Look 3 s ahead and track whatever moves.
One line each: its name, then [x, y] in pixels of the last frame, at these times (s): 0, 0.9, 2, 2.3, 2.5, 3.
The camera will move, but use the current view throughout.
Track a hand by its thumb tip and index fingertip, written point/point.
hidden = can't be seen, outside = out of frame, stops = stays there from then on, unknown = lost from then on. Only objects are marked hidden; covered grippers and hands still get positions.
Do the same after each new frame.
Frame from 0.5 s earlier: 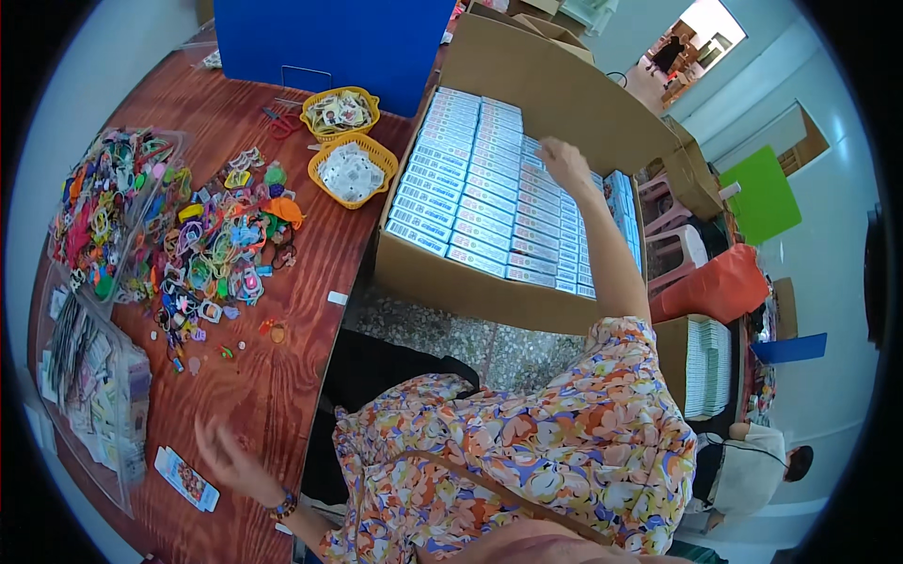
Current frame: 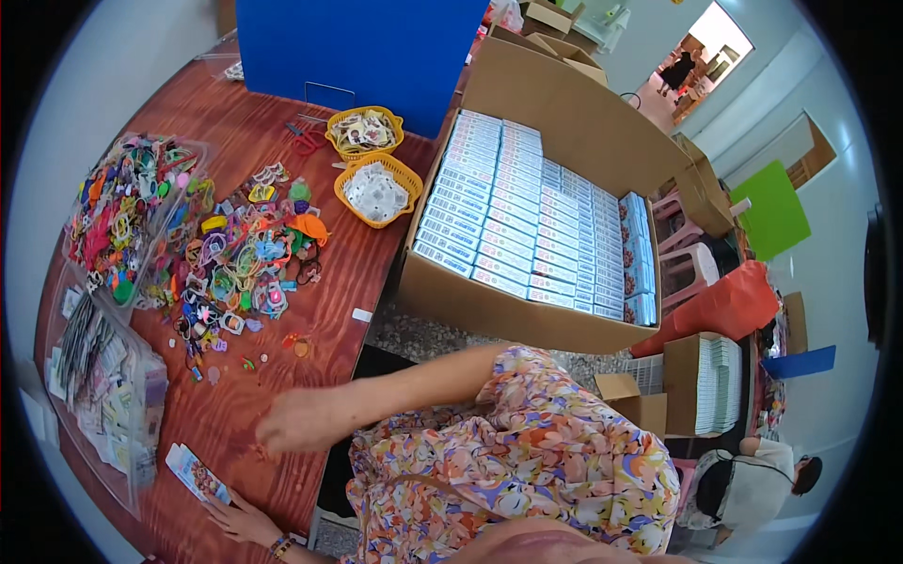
light blue cartoon-printed paper carton: [199, 477] [201, 508] [237, 450] [242, 447] stops
left hand: [229, 494]/[202, 500] [205, 498]/[197, 502] [271, 447]/[211, 446] [285, 445]/[220, 451] [280, 447]/[213, 452] [278, 443]/[232, 444]
right hand: [287, 444]/[281, 440] [314, 436]/[313, 430] [239, 416]/[240, 415] [238, 409]/[233, 406] [238, 412]/[235, 410] [241, 401]/[230, 387]

